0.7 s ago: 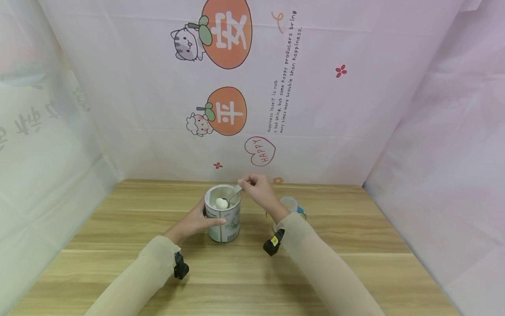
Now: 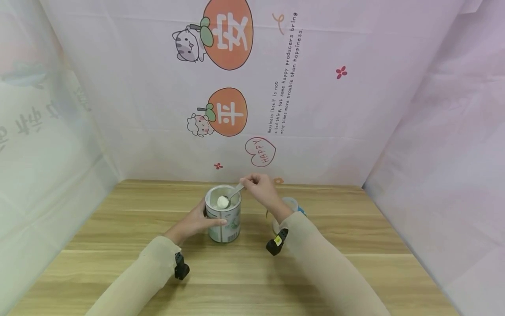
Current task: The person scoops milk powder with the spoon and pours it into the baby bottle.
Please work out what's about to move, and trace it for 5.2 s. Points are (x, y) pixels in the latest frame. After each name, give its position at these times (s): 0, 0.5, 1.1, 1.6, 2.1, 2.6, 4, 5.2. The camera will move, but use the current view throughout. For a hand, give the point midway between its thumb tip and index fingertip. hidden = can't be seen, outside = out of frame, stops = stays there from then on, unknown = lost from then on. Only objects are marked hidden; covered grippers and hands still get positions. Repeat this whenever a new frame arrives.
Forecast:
metal measuring spoon: (231, 195) (239, 187) (261, 182) (287, 186) (299, 190) (297, 195) (294, 201) (299, 193)
right hand: (246, 183) (256, 176) (279, 173) (304, 178) (316, 181) (313, 186) (296, 203) (310, 187)

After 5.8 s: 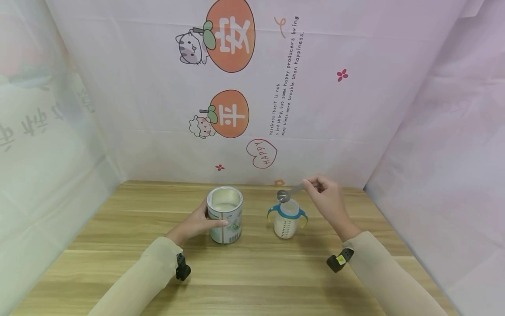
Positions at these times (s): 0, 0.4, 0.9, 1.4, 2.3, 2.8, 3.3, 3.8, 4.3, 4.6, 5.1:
metal measuring spoon: (293, 191) (281, 187) (262, 183) (244, 186) (227, 199) (227, 204) (228, 204) (229, 203) stops
right hand: (309, 184) (299, 181) (280, 175) (261, 178) (234, 190) (231, 198) (230, 198) (233, 193) (235, 192) (238, 192) (251, 192)

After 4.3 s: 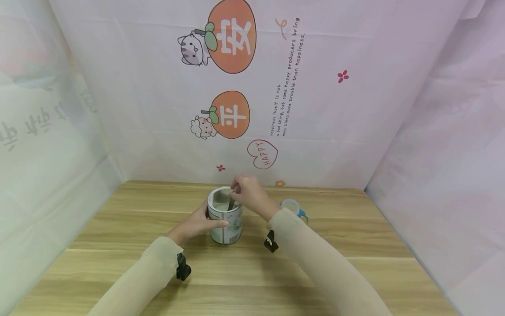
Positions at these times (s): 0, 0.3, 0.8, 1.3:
right hand: (236, 192) (239, 192) (252, 192) (267, 194)

